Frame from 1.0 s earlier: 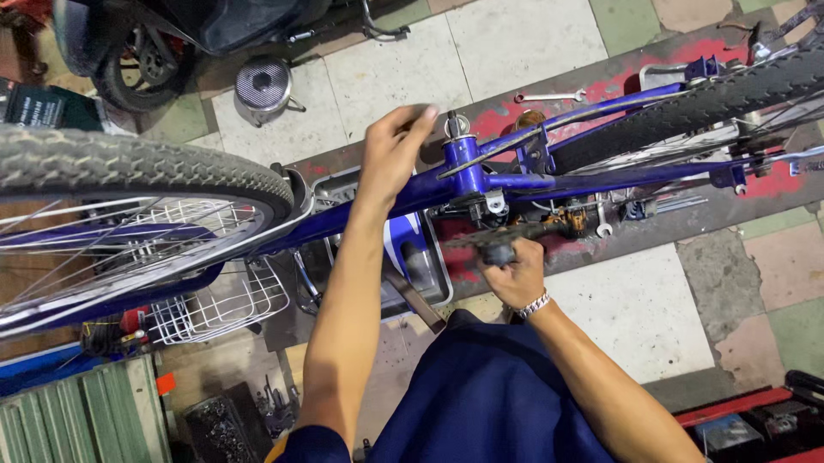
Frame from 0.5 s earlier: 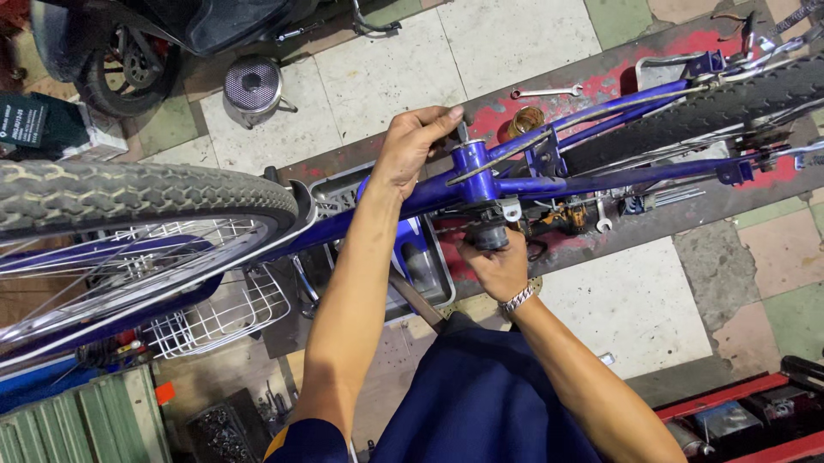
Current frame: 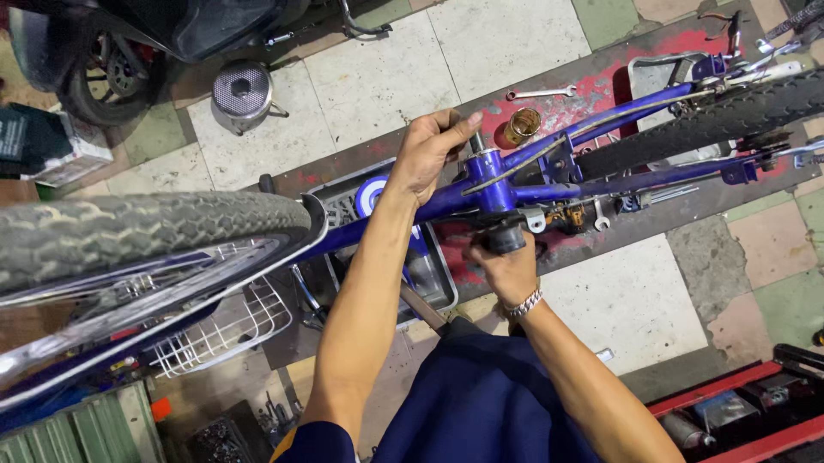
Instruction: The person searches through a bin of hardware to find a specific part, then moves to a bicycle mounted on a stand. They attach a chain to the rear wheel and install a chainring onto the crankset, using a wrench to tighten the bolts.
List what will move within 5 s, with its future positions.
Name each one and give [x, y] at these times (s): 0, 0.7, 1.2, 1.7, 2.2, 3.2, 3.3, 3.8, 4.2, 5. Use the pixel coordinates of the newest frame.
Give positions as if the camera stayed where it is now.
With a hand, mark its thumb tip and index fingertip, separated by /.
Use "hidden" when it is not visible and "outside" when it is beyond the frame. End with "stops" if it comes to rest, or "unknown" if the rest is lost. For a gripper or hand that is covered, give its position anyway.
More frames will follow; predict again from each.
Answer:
small metal nut: hidden hidden hidden hidden hidden hidden [712, 137] [724, 134] [757, 245] [529, 273]
left hand: [477, 120]/[464, 139] [479, 125]/[470, 140] [412, 181]/[411, 180] [642, 320]/[640, 290] [604, 326]/[599, 325] [712, 147]/[707, 137] [715, 144]/[710, 136] [732, 139]/[720, 137] [765, 245]/[754, 241] [536, 279]/[514, 272]
right hand: [469, 246]/[473, 242] [470, 250]/[477, 244] [579, 276]/[571, 247] [672, 316]/[613, 308] [712, 331]/[679, 324] outside/[806, 257] outside/[804, 261] outside/[809, 245] outside/[806, 223] [546, 291]/[527, 251]

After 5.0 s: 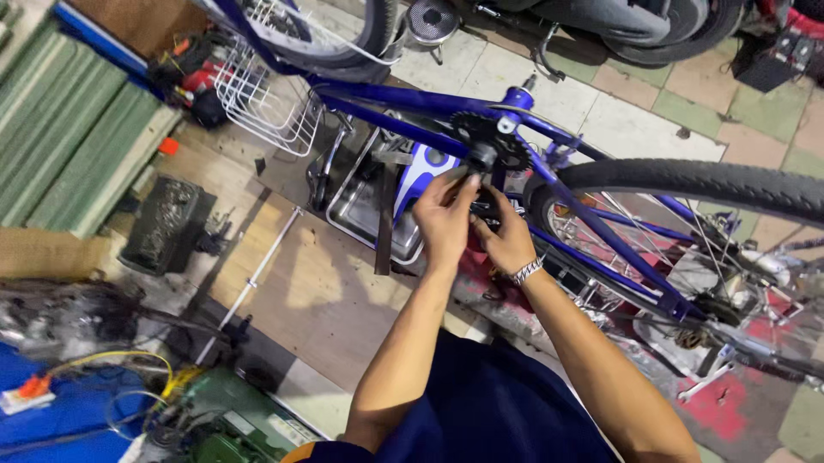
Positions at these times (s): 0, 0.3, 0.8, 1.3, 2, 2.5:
left hand: [474, 180]/[467, 170] [479, 175]/[471, 167] [452, 263]/[453, 259] [462, 312]/[464, 311] [527, 310]/[528, 287] [528, 329]/[523, 315]
right hand: [472, 219]/[487, 184] [474, 212]/[486, 181] [483, 282]/[483, 267] [490, 346]/[491, 337] [518, 384]/[520, 381] [487, 392]/[483, 390]

